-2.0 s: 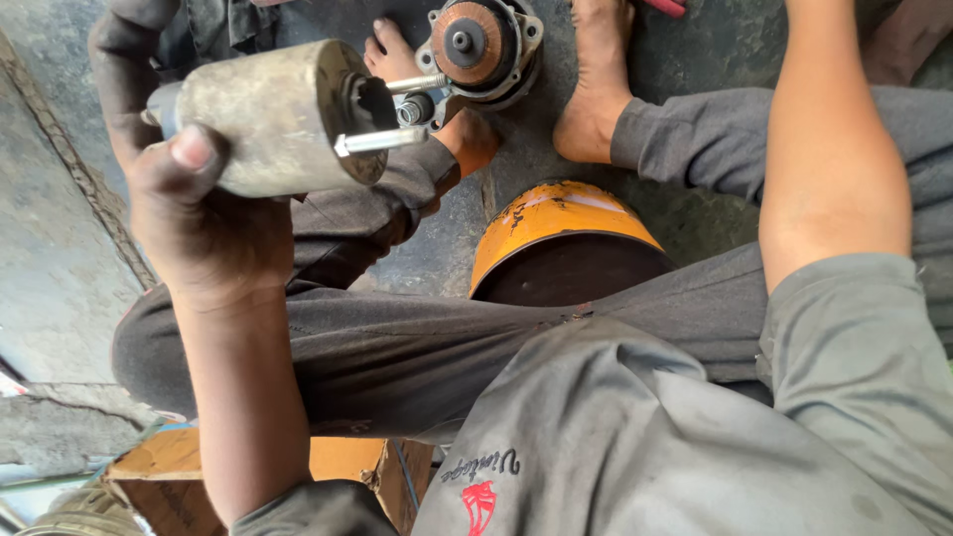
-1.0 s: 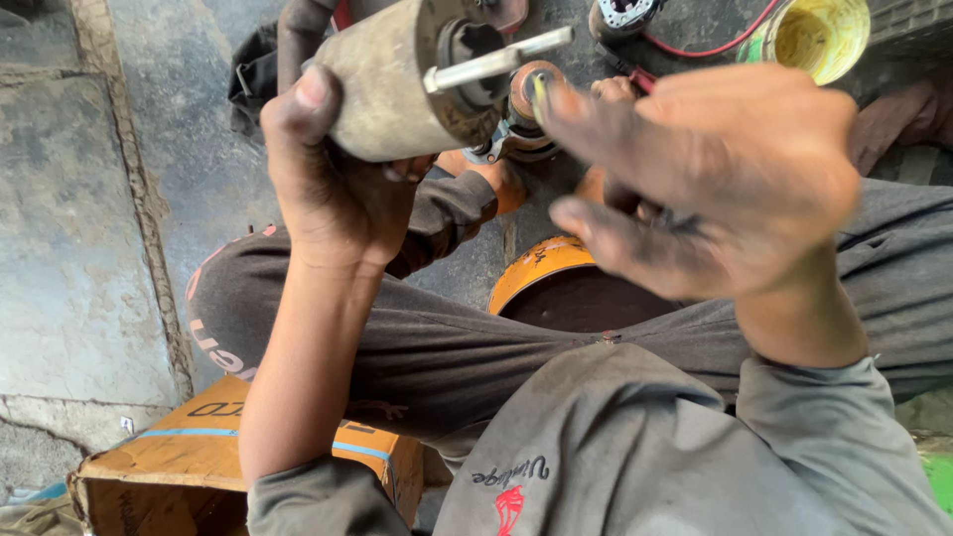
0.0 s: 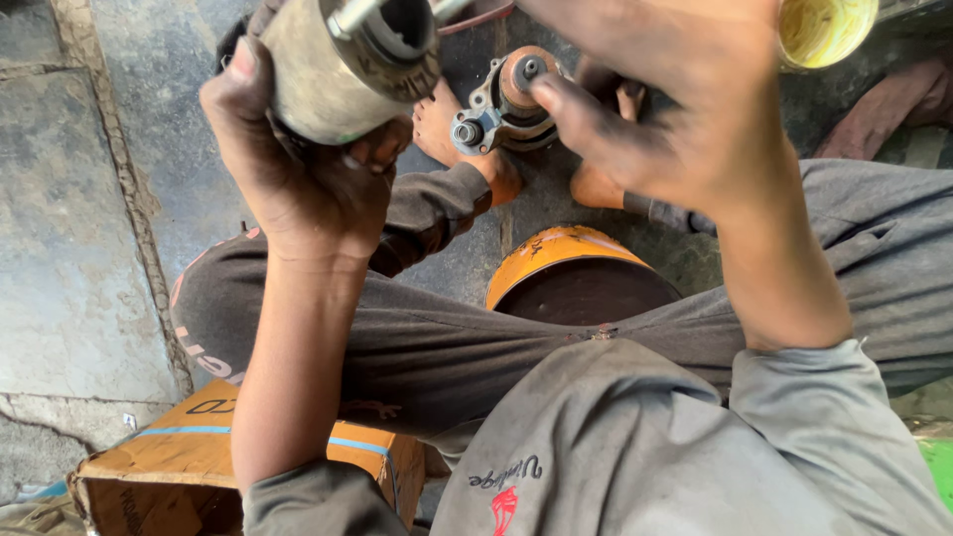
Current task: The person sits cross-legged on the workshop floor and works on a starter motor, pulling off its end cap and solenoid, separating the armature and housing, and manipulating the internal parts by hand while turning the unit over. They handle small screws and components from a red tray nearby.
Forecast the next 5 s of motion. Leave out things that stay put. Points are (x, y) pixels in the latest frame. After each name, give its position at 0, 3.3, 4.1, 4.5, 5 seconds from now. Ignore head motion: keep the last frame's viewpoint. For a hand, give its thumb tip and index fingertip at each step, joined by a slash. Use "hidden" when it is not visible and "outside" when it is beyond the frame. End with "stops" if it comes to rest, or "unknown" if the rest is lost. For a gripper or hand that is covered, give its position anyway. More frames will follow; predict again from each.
cylindrical metal solenoid with two studs: (351, 63) hidden (553, 80) (573, 29) (603, 49)
starter motor drive housing with armature: (514, 107) (471, 117) (516, 87) (545, 76) (539, 75)
left hand: (233, 61)/(306, 40) (503, 138)/(467, 96) (549, 120)/(505, 70) (587, 86)/(518, 38) (577, 88)/(556, 40)

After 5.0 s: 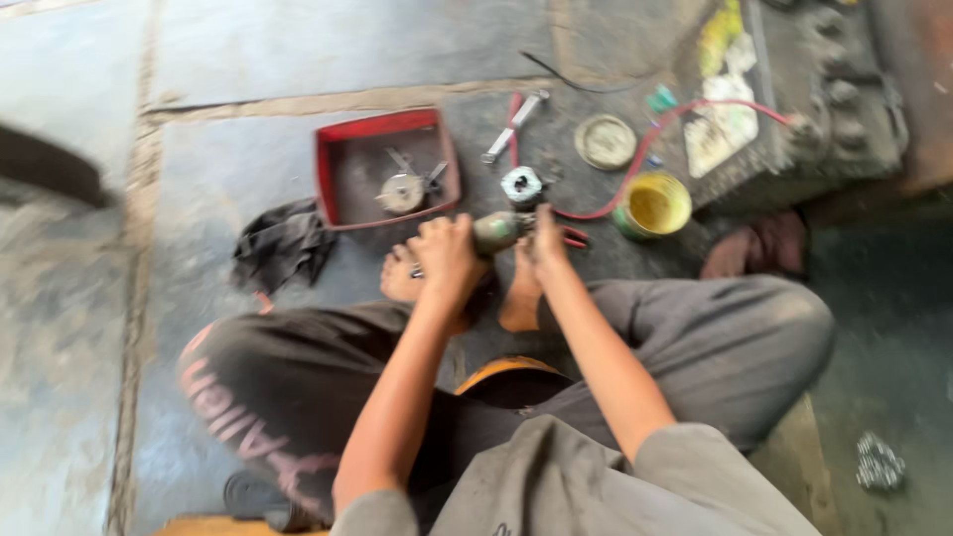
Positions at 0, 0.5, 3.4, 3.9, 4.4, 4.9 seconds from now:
cylindrical metal solenoid with two studs: (497, 231) (492, 225) (503, 244) (505, 248) (501, 232) (495, 225)
right hand: (541, 183)/(521, 196) (465, 238)/(482, 185) (455, 274)/(486, 230) (458, 280)/(490, 232) (460, 268)/(491, 221) (462, 250)/(495, 205)

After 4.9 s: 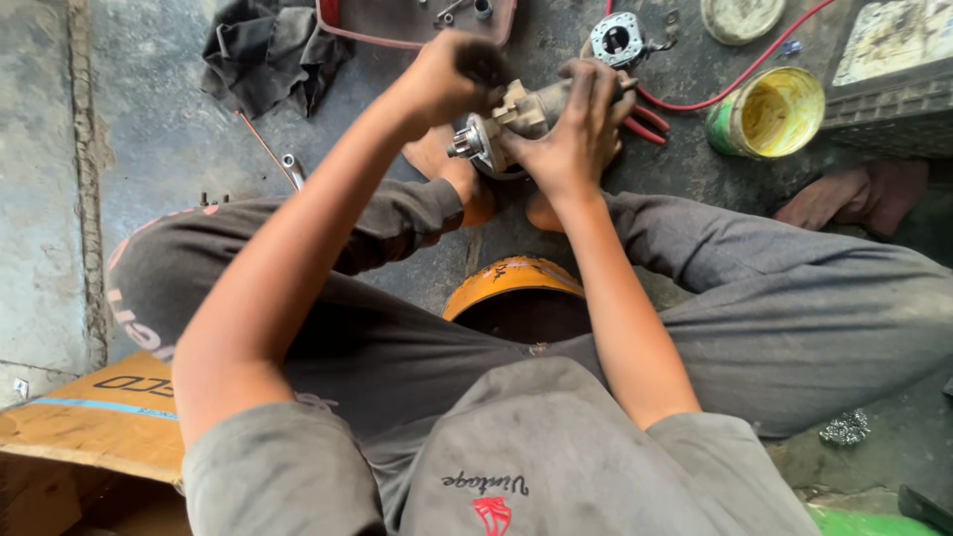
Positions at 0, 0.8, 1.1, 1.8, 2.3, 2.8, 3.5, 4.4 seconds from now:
cylindrical metal solenoid with two studs: (557, 104) (559, 96) (552, 96) (562, 71) (555, 81) (549, 84) (548, 86) (540, 87)
starter motor drive housing with armature: (506, 124) (514, 116) (515, 111) (536, 89) (526, 93) (519, 100) stops
left hand: (497, 96)/(508, 78) (494, 95)/(505, 78) (510, 91)/(500, 79) (533, 57)/(520, 45) (521, 72)/(504, 55) (511, 80)/(505, 62) (510, 87)/(504, 85) (533, 82)/(515, 51)
right hand: (504, 128)/(565, 76) (496, 118)/(561, 58) (501, 111)/(560, 57) (506, 86)/(556, 28) (511, 110)/(547, 55) (507, 105)/(554, 46) (489, 96)/(551, 44) (517, 81)/(549, 48)

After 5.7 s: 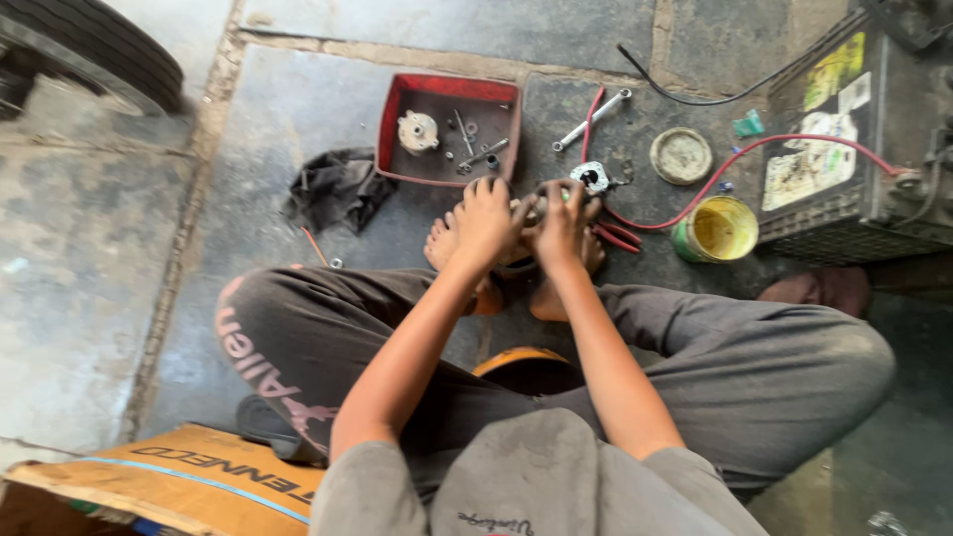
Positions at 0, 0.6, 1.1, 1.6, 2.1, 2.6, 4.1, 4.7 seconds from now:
left hand: (536, 204)/(512, 198) (541, 213)/(525, 204) (521, 211)/(509, 206) (501, 211)/(506, 207) (512, 210)/(508, 208) stops
right hand: (530, 212)/(542, 184) (529, 211)/(540, 184) (514, 218)/(542, 185) (506, 225)/(539, 186) stops

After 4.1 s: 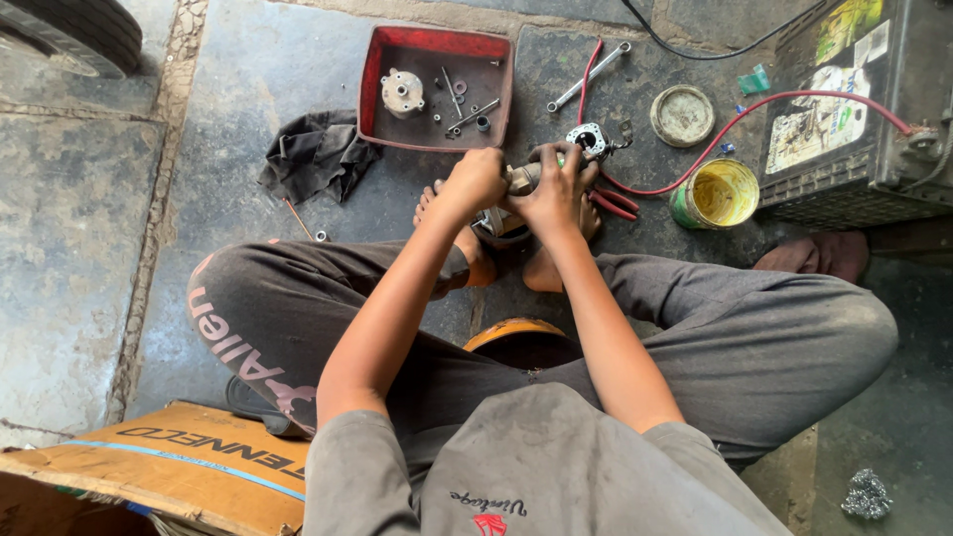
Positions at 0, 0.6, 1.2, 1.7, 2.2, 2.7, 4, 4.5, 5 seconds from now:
cylindrical metal solenoid with two studs: (536, 174) (538, 174) (537, 173) (536, 173) (537, 173) (536, 172) (554, 200) (561, 192) (561, 162)
starter motor drive housing with armature: (509, 189) (509, 188) (509, 189) (509, 189) (513, 187) (510, 187) (506, 209) (513, 208) (525, 184)
right hand: (500, 199)/(535, 155) (501, 194)/(536, 151) (502, 196)/(534, 154) (501, 197)/(533, 152) (497, 192)/(534, 148) (497, 191)/(534, 145) (505, 228)/(545, 186) (512, 224)/(547, 173) (522, 191)/(573, 150)

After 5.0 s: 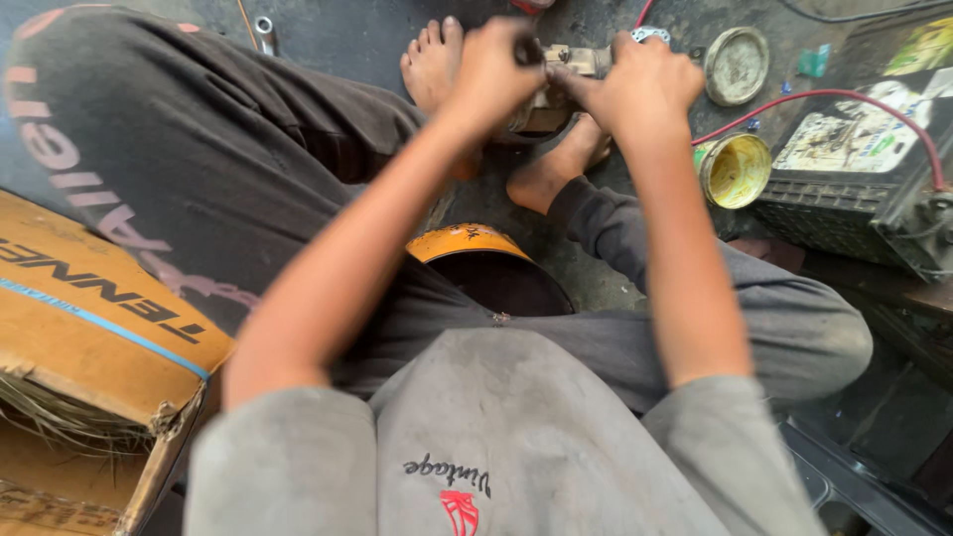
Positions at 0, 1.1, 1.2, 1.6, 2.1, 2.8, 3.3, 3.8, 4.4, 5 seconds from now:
cylindrical metal solenoid with two studs: (608, 65) (581, 63) (580, 62) (580, 63) (577, 64) stops
starter motor drive housing with armature: (560, 74) (533, 56) (533, 56) (535, 55) (529, 54) stops
left hand: (546, 64)/(538, 39) (538, 76)/(531, 68) (538, 78)/(531, 71) (542, 88)/(527, 62) (541, 76)/(535, 63) (535, 81)/(523, 67) (533, 85)/(532, 82) (528, 87)/(517, 69) (527, 84)/(520, 83) (526, 78)/(527, 81)
right hand: (550, 82)/(624, 57) (541, 59)/(587, 66) (540, 60)/(587, 65) (538, 63)/(584, 63) (532, 62)/(578, 59) (522, 63)/(570, 66) stops

